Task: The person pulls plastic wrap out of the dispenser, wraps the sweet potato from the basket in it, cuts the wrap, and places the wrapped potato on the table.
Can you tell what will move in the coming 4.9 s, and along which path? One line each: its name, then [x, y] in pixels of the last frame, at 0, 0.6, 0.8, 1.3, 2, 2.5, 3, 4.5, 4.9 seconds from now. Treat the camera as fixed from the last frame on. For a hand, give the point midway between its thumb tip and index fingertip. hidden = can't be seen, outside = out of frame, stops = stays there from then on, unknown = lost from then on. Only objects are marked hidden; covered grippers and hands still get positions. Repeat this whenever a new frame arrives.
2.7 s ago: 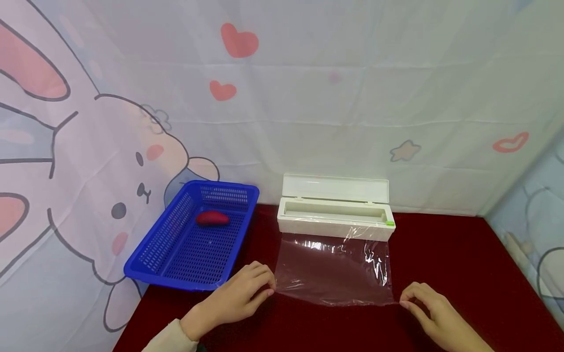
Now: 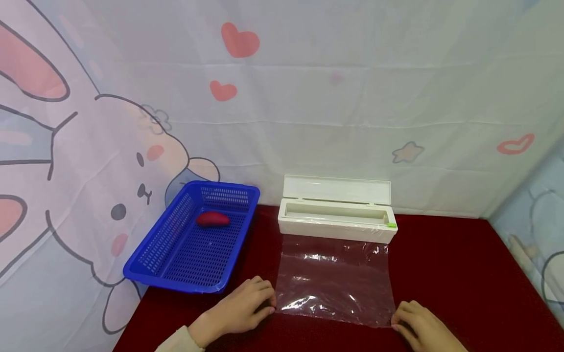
left hand: [272, 300] [273, 292] [275, 288] [275, 270] [265, 242] [250, 227] [240, 214] [234, 202] [232, 202]

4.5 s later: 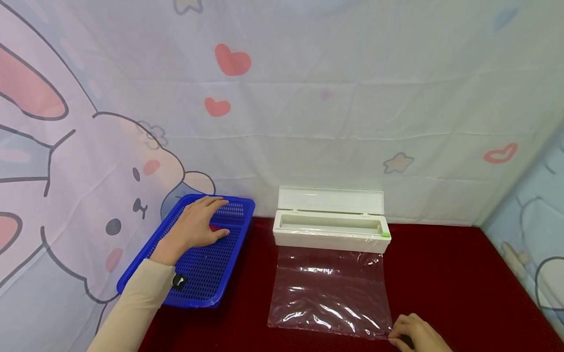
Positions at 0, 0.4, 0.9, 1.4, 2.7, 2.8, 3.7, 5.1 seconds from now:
left hand: [230, 213] [227, 213] [228, 213] [227, 213] [226, 219] [226, 220] [225, 226] [217, 232]

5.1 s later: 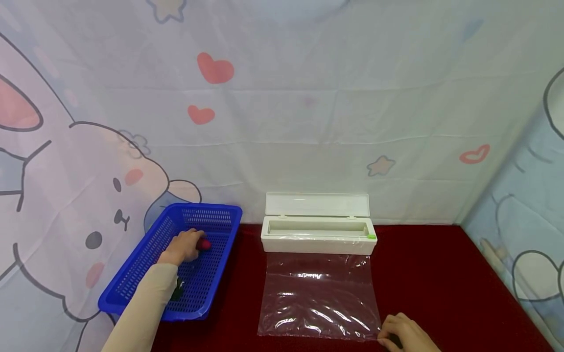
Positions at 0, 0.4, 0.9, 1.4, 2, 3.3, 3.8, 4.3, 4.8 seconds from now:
purple-red sweet potato: [200, 243] [200, 244] [201, 243] [202, 244] [202, 241] [202, 232] [202, 227] [203, 223] [206, 220]
left hand: [205, 240] [205, 241] [205, 240] [206, 241] [208, 238] [207, 228] [206, 223] [208, 218] [211, 216]

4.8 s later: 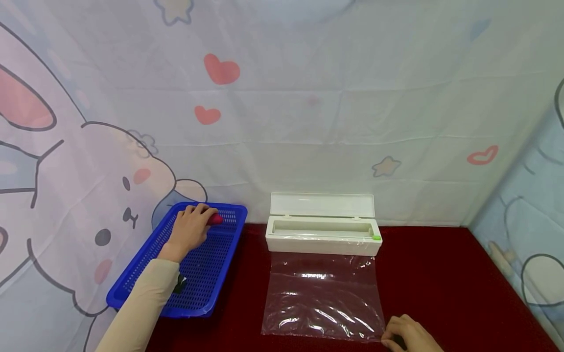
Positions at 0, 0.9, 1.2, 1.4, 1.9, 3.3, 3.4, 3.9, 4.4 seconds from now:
purple-red sweet potato: [211, 219] [216, 218] [218, 217] [220, 217] [225, 218] [238, 221] [240, 222] [247, 224] [257, 227]
left hand: [216, 215] [221, 213] [222, 212] [223, 212] [228, 213] [241, 217] [242, 217] [248, 220] [257, 222]

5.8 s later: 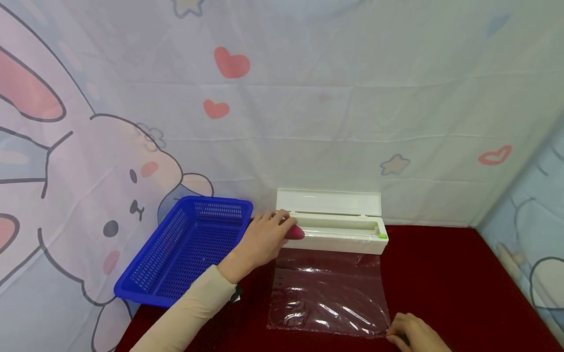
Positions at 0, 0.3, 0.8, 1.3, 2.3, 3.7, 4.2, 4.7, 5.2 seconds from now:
purple-red sweet potato: [292, 233] [296, 235] [304, 239] [310, 241] [323, 244] [330, 260] [333, 266] [332, 269] [332, 272]
left hand: [289, 227] [294, 230] [301, 234] [308, 236] [320, 238] [326, 253] [329, 259] [329, 263] [329, 265]

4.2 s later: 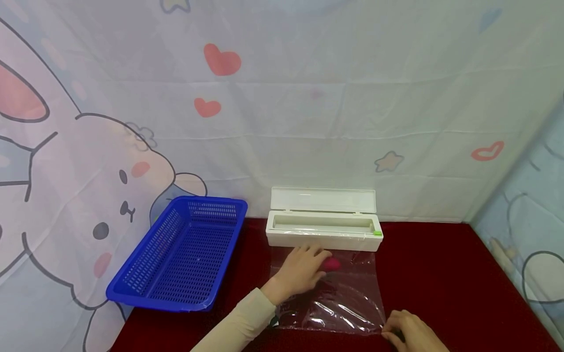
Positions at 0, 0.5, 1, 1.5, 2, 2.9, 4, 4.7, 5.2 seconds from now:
purple-red sweet potato: [328, 264] [328, 267] [328, 270] [328, 273] [329, 275] [330, 277] [328, 274] [325, 273] [323, 273]
left hand: [324, 257] [324, 261] [324, 263] [324, 265] [324, 267] [325, 268] [321, 263] [312, 262] [308, 265]

